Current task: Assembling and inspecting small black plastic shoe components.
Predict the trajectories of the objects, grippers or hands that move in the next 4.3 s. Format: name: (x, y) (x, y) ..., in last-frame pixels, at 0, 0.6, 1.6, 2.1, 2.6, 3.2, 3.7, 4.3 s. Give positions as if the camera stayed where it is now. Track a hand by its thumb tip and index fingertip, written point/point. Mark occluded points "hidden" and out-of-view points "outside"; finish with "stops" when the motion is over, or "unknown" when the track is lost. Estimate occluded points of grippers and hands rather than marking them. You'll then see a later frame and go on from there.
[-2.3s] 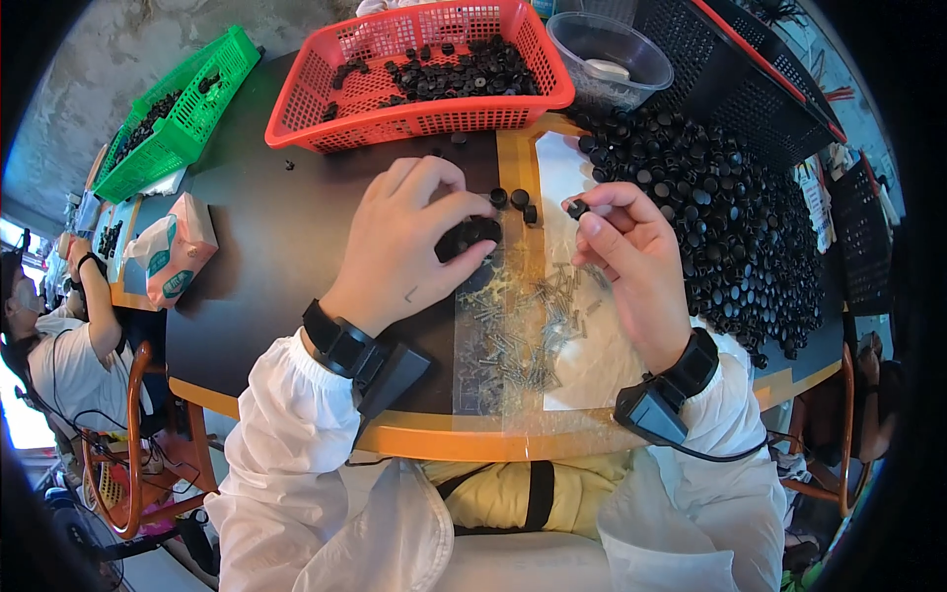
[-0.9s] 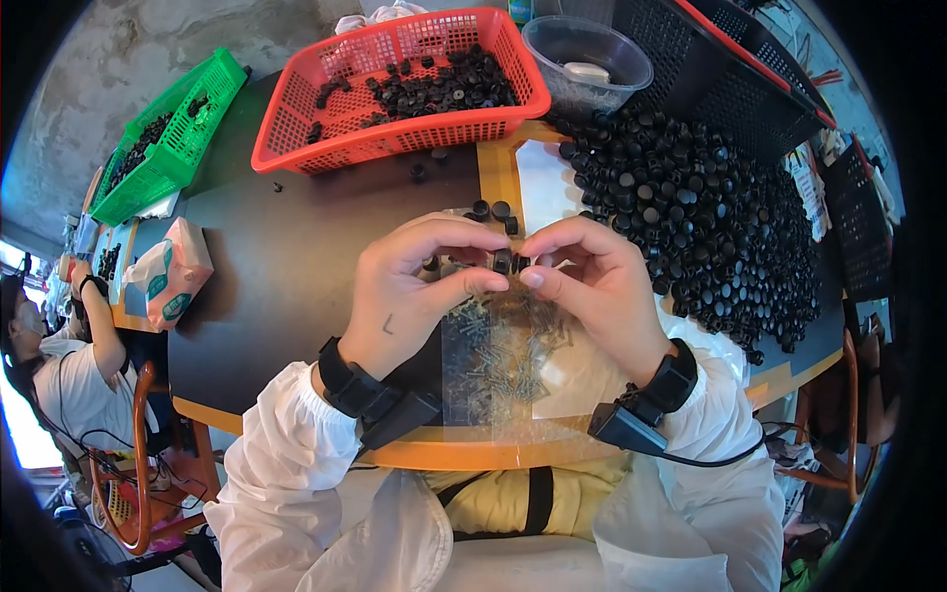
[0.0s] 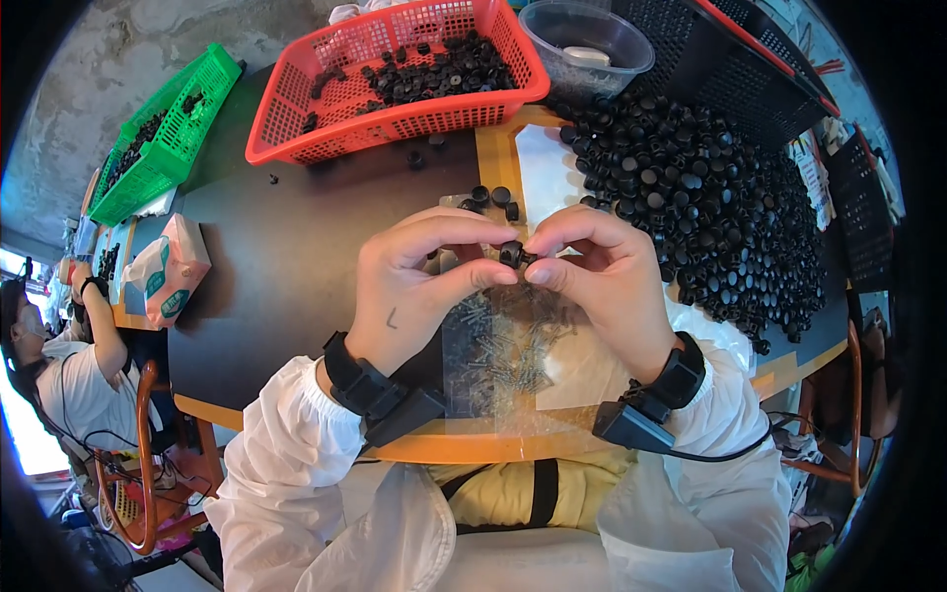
small black plastic insert: (528, 259) (523, 252) (534, 289) hidden hidden hidden hidden hidden
round black plastic cap: (511, 255) (507, 250) (522, 289) hidden hidden hidden hidden hidden
small bunch of black caps: (485, 203) (485, 203) (485, 203) (485, 203) (485, 203) (460, 208) (428, 186) (374, 235)
left hand: (507, 277)/(506, 231) (501, 276)/(496, 229) (510, 299)/(536, 266) (351, 185)/(363, 181) (435, 254)/(430, 224) (452, 247)/(424, 146) (445, 226)/(424, 154) (395, 281)/(376, 202)
right hand: (528, 274)/(530, 242) (532, 269)/(527, 240) (521, 304)/(508, 285) (703, 172)/(705, 135) (688, 167)/(700, 129) (494, 238)/(498, 161) (462, 222)/(449, 162) (451, 268)/(432, 208)

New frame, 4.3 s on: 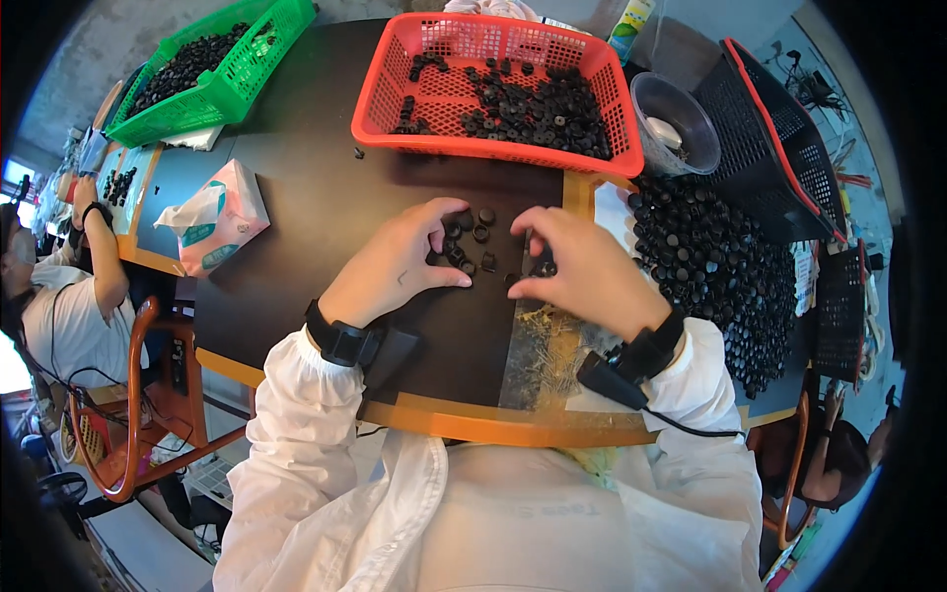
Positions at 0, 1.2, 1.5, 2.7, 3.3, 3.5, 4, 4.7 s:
small bunch of black caps: (469, 244) (465, 251) (472, 246) (455, 228) stops
left hand: (466, 283)/(463, 207) (472, 294)/(489, 224) (487, 275)/(500, 218) (459, 257)/(460, 240) (455, 263)/(455, 247) (455, 262)/(456, 246) (464, 257)/(465, 243) (475, 243)/(480, 223)
right hand: (521, 285)/(518, 231) (506, 303)/(507, 297) (556, 330)/(558, 319) (769, 156)/(762, 167) (727, 156)/(745, 158) (725, 159)/(729, 154) (705, 161)/(706, 140) (798, 65)/(792, 64)

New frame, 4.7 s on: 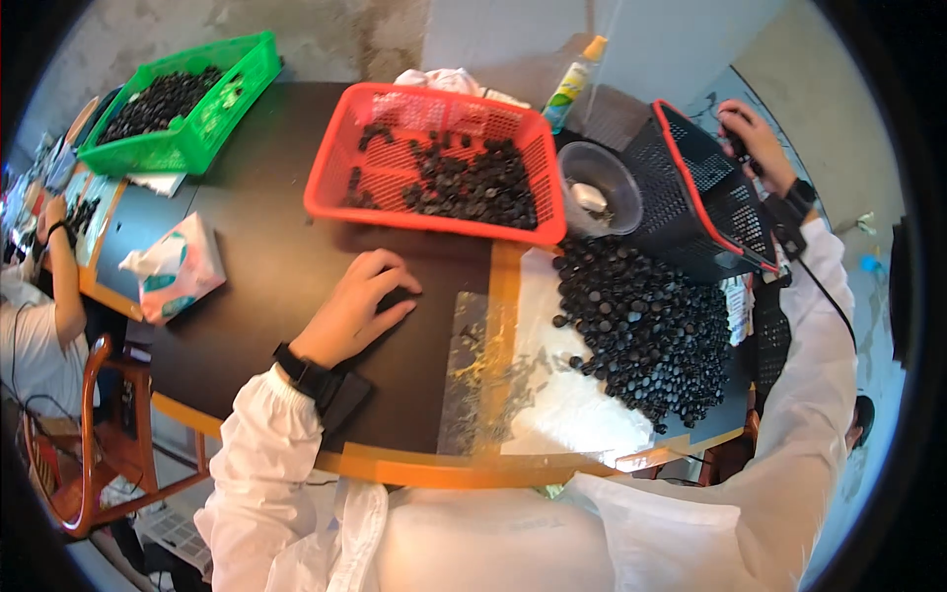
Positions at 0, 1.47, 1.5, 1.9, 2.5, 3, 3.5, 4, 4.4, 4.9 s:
handful of black caps: (735, 144) (381, 280) (381, 280) (396, 277) (396, 277) (396, 277) (396, 277) (396, 277) hidden hidden
handful of black caps: hidden hidden hidden hidden hidden hidden (684, 178) (626, 80) (396, 259) (370, 265)
left hand: (408, 307)/(412, 289) (408, 301)/(361, 219) (407, 301)/(361, 219) (416, 310)/(362, 215) (403, 335)/(362, 231) (403, 337)/(363, 234) (405, 330)/(370, 233) (413, 320)/(371, 223) (408, 343)/(361, 223) (411, 336)/(344, 215)
right hand: (722, 113)/(716, 113) (379, 298)/(363, 248) (378, 299)/(363, 249) (429, 296)/(414, 262) (661, 200)/(650, 170) (636, 207)/(626, 186) (666, 177)/(665, 171) (591, 85)/(579, 71) (375, 279)/(380, 258) (372, 296)/(358, 262)

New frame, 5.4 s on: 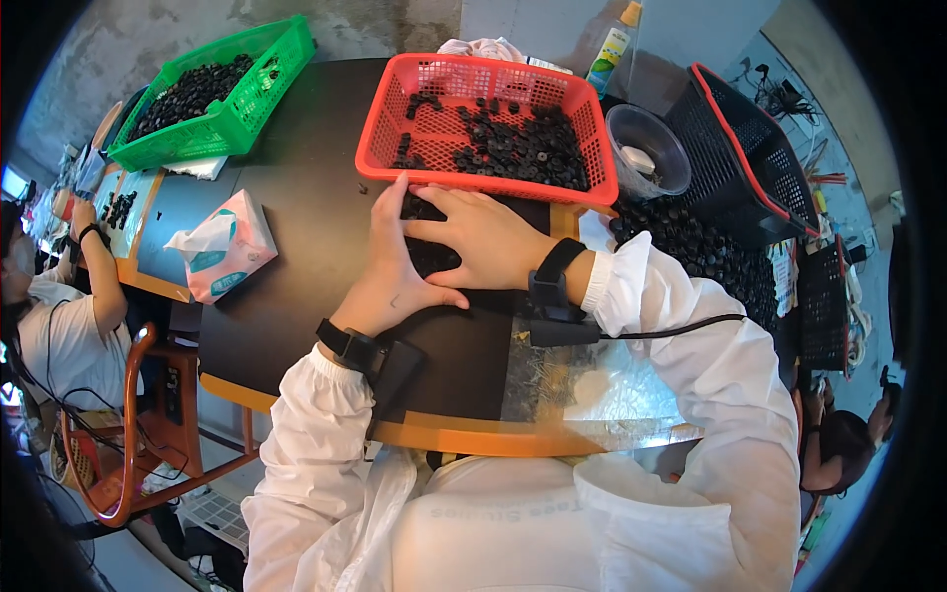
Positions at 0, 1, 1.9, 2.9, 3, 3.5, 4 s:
handful of black caps: hidden hidden hidden (743, 57) (674, 55) (404, 234) (408, 231)
left hand: (465, 306)/(400, 176) (486, 279)/(514, 246) (495, 282)/(504, 261) (479, 268)/(492, 247) (476, 265)/(488, 236) (443, 313)/(358, 202) (451, 292)/(377, 189)
right hand: (434, 278)/(405, 225) (714, 167)/(713, 157) (717, 164)/(715, 152) (722, 61)/(728, 73) (656, 71)/(655, 73) (416, 262)/(408, 233) (414, 265)/(396, 223)

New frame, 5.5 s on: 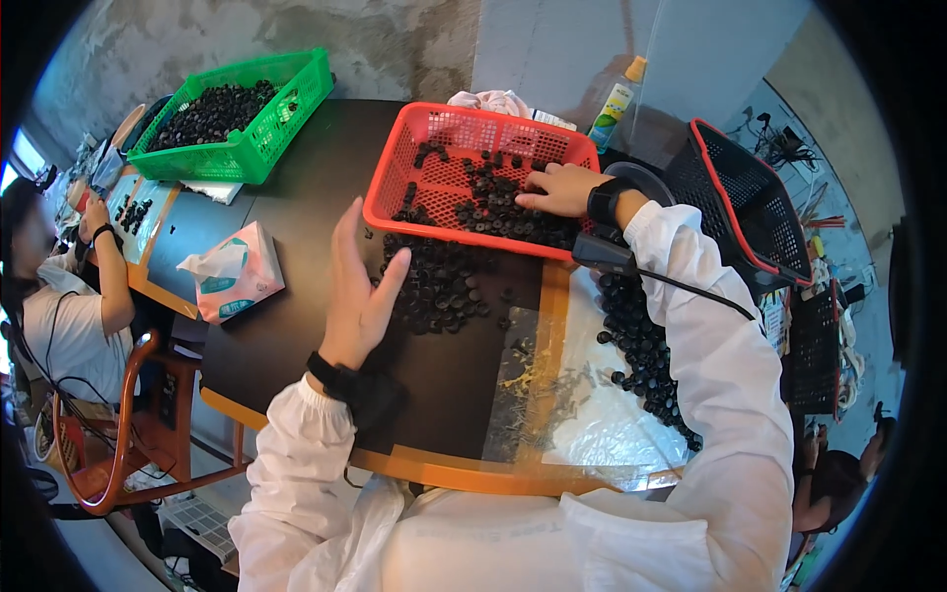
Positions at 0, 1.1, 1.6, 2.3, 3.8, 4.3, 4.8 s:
handful of black ring inserts: hidden (534, 230) (535, 206) (552, 325) (512, 318) (527, 312) (527, 312)
left hand: (406, 256)/(359, 203) (432, 223)/(392, 195) (423, 220)/(390, 186) (500, 317)/(494, 313) (480, 298)/(500, 268) (464, 267)/(462, 254) (436, 247)/(432, 243)
right hand: (515, 202)/(530, 189) (522, 249)/(522, 231) (523, 219)/(532, 205) (535, 333)/(548, 316) (497, 347)/(499, 290) (503, 203)/(500, 164) (488, 249)/(483, 240)

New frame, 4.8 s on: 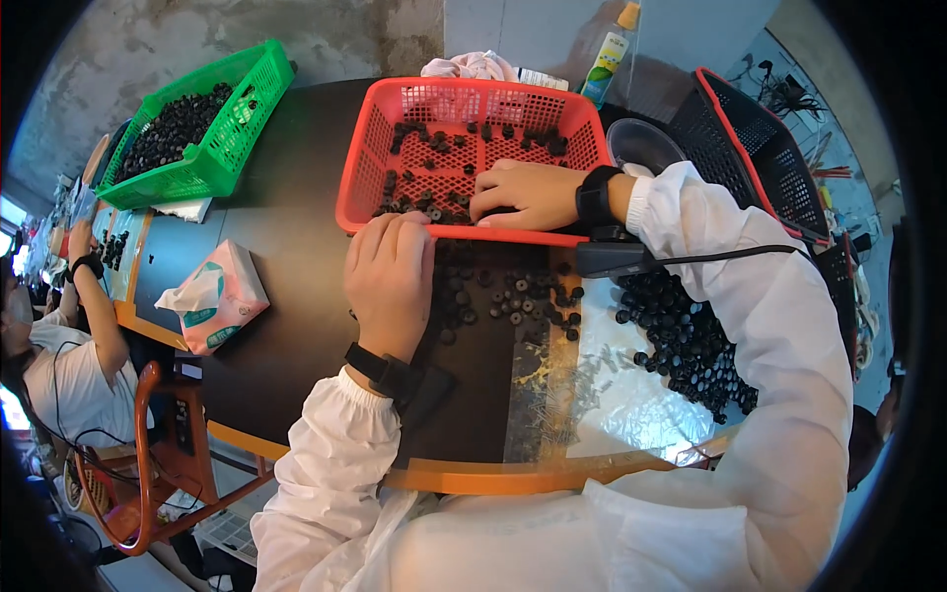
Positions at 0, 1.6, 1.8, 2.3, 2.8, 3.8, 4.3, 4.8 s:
red plastic basket: (476, 158) (471, 179) stops
handful of black ring inserts: (496, 212) (565, 135) (568, 222) (515, 291) (508, 301) (516, 295) stops
handful of black ring inserts: hidden hidden hidden hidden (555, 197) (540, 220) (529, 207) (556, 185)
left hand: (428, 238)/(422, 235) (444, 241)/(440, 217) (432, 252)/(421, 244) (417, 249)/(414, 248) (418, 240)/(421, 232) (428, 233)/(437, 223) (428, 229)/(437, 220) (431, 240)/(431, 205)
right hand: (487, 231)/(481, 220) (534, 147)/(534, 149) (541, 244)/(545, 224) (508, 302)/(511, 284) (516, 322)/(497, 283) (530, 234)/(531, 223) (515, 223)/(517, 211) (525, 199)/(522, 178)

